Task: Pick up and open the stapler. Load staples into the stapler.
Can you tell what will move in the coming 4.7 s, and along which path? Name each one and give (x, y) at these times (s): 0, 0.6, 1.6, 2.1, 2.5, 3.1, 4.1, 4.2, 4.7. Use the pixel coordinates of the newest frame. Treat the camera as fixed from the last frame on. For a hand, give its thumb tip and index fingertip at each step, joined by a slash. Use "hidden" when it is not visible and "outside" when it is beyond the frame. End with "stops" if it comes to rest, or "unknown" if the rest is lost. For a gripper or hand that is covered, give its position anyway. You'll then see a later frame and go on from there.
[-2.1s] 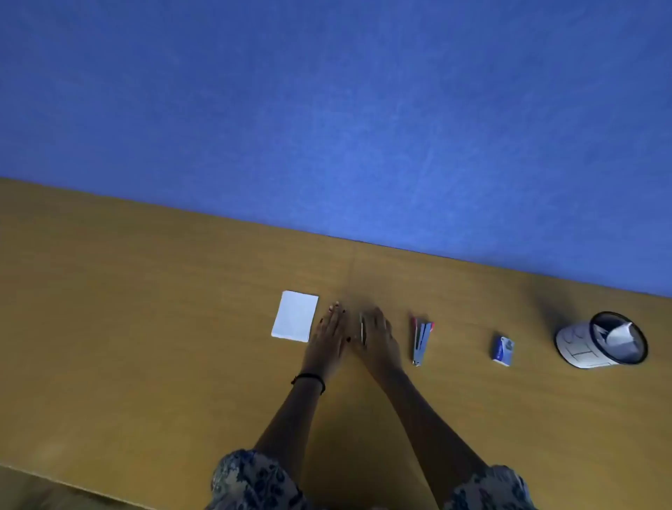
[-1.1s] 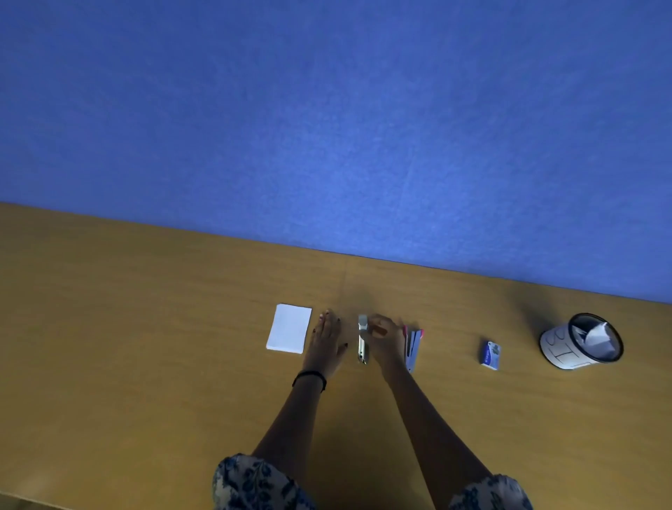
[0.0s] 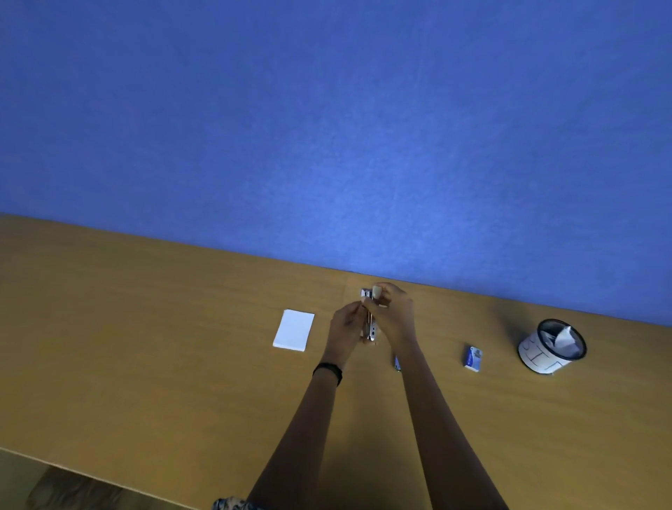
silver metal stapler: (370, 313) (381, 320) (384, 307) (389, 304) (393, 304) (383, 314) (415, 304) (416, 314) (401, 336)
left hand: (362, 307)/(373, 316) (374, 311)/(385, 315) (381, 294)/(392, 297) (383, 291)/(392, 303) (386, 289)/(396, 303) (368, 281)/(385, 295) (372, 288)/(395, 303) (387, 297)/(414, 321) (413, 309)/(418, 335)
right hand: (364, 299)/(369, 293) (385, 304)/(384, 302) (381, 307)/(383, 310) (389, 305)/(386, 308) (394, 305)/(391, 306) (396, 310)/(392, 309) (467, 284)/(459, 280) (467, 286)/(454, 281) (431, 294)/(421, 282)

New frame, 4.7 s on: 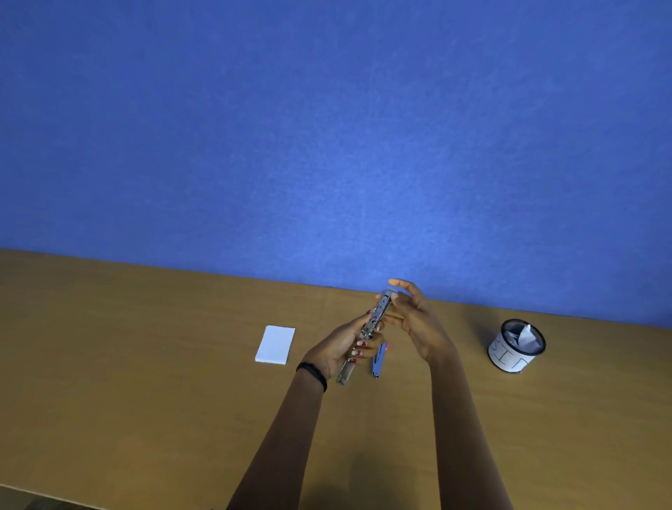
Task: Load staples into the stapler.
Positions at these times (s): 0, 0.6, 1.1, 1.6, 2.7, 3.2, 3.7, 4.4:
silver metal stapler: (366, 334) (364, 331) (363, 337) (352, 347) (343, 341) (343, 350) (359, 348) (383, 313)
left hand: (376, 309)/(380, 332) (369, 308)/(374, 327) (365, 314)/(372, 332) (350, 326)/(362, 338) (337, 322)/(351, 334) (346, 335)/(356, 342) (364, 349)/(367, 347) (377, 320)/(383, 309)
right hand: (391, 295)/(383, 286) (376, 293)/(359, 297) (366, 306)/(354, 300) (357, 325)/(356, 317) (353, 343)/(351, 338) (353, 351)/(348, 349) (374, 340)/(357, 342) (407, 314)/(390, 310)

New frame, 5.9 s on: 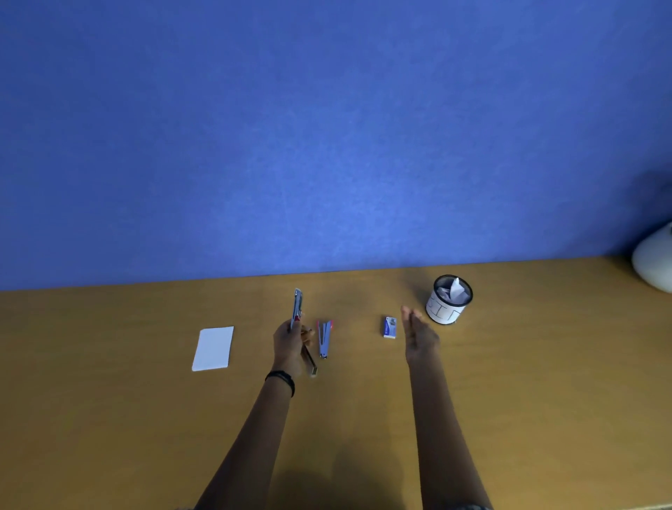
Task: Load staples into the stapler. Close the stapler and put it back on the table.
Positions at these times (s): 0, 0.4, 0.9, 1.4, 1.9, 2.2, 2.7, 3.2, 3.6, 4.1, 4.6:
silver metal stapler: (299, 331) (305, 312) (300, 293) (290, 313) (287, 338) (290, 353) (286, 345) (287, 338) (287, 334) (285, 324) (285, 324)
small blue staple box: (390, 327) (390, 327) (390, 327) (390, 327) (390, 327) (390, 327) (390, 327) (390, 327) (390, 327) (385, 327) (347, 314)
left hand: (297, 321)/(306, 324) (297, 320)/(306, 321) (299, 315)/(305, 317) (307, 319)/(310, 323) (306, 337)/(310, 341) (300, 360)/(307, 366) (291, 362)/(296, 364) (290, 361)/(296, 356) (298, 357)/(295, 354) (289, 342)/(286, 333) (337, 313)/(328, 302)

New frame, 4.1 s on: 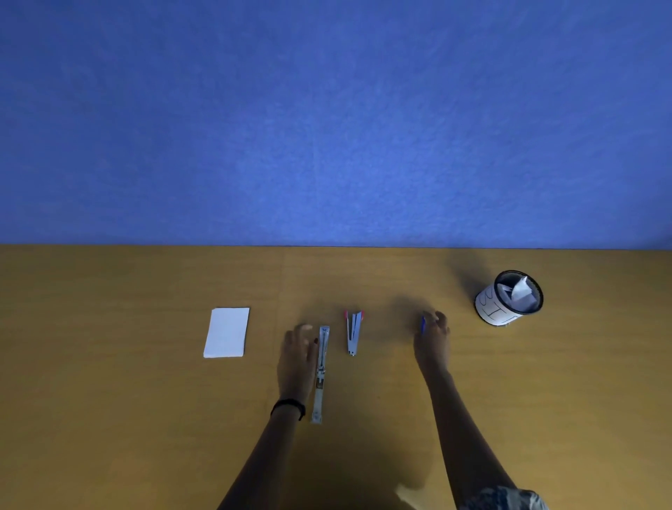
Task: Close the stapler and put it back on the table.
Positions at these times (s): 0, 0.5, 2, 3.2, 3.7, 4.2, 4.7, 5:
small blue staple box: (425, 324) (387, 317) (341, 307) stops
strip of staples: hidden hidden hidden hidden hidden (359, 307) (381, 302) (375, 307)
left hand: (313, 339)/(310, 327) (376, 319)/(365, 302) (332, 302)/(323, 298) (331, 308)/(321, 304) (327, 313)/(319, 312) (328, 311)/(321, 309) (326, 312)/(312, 308) (329, 309)/(319, 297)
right hand: (428, 335)/(424, 314) (383, 327)/(397, 287) (358, 321)/(359, 298) (357, 312)/(359, 315) (357, 314)/(358, 318) (365, 304)/(365, 307) (388, 307)/(380, 295) (380, 307)/(371, 300)

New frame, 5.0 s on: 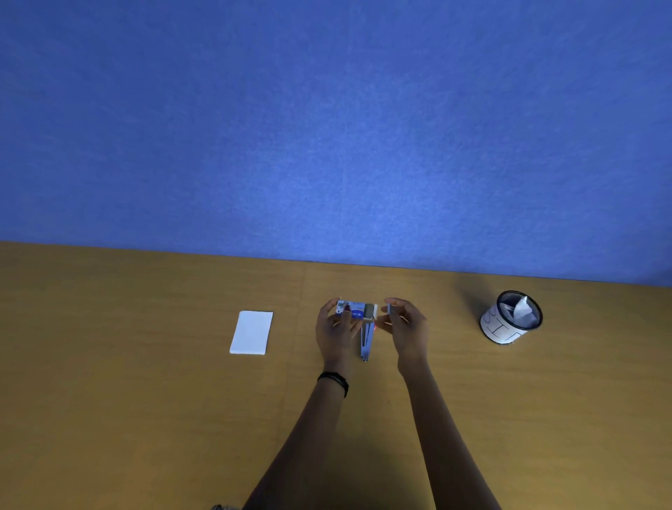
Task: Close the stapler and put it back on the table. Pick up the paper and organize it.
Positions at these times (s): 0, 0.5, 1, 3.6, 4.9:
small blue staple box: (357, 309) (357, 309) (362, 308) (443, 329) (443, 329)
left hand: (348, 307)/(339, 298) (348, 307)/(339, 297) (354, 305)/(347, 295) (341, 360)/(343, 347) (345, 371)/(340, 350)
right hand: (393, 309)/(385, 303) (381, 308)/(375, 306) (379, 309)/(376, 306) (415, 339)/(419, 334) (345, 358)/(336, 334)

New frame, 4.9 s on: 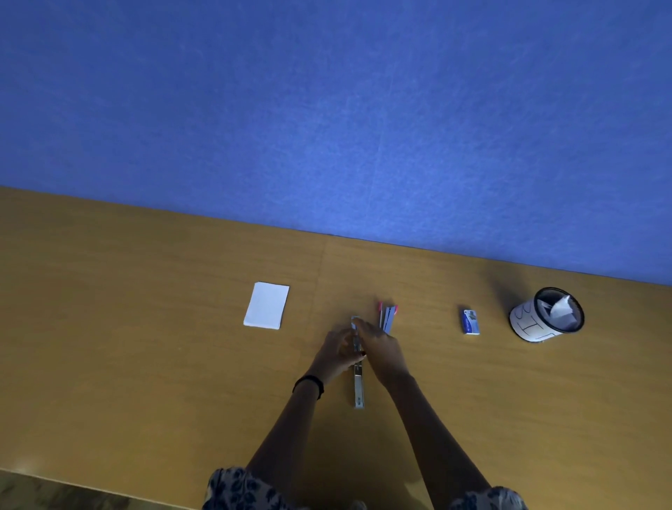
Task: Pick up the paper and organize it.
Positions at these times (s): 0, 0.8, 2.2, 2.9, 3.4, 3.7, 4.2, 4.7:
silver metal stapler: (358, 364) (358, 365) (349, 359) (351, 359) (358, 359) (358, 360) (362, 361) (341, 344)
strip of staples: hidden hidden (358, 349) (359, 344) (365, 338) (364, 336) (366, 335) hidden
left hand: (361, 356)/(357, 333) (364, 357)/(358, 334) (346, 344)/(349, 361) (350, 339)/(358, 355) (360, 336)/(367, 351) (362, 338)/(369, 351) (363, 339)/(372, 351) (336, 325)/(348, 331)
right hand: (362, 343)/(354, 317) (356, 344)/(346, 312) (363, 348)/(361, 346) (362, 341)/(365, 337) (370, 333)/(371, 334) (372, 331)/(370, 333) (372, 332)/(369, 334) (362, 350)/(358, 339)

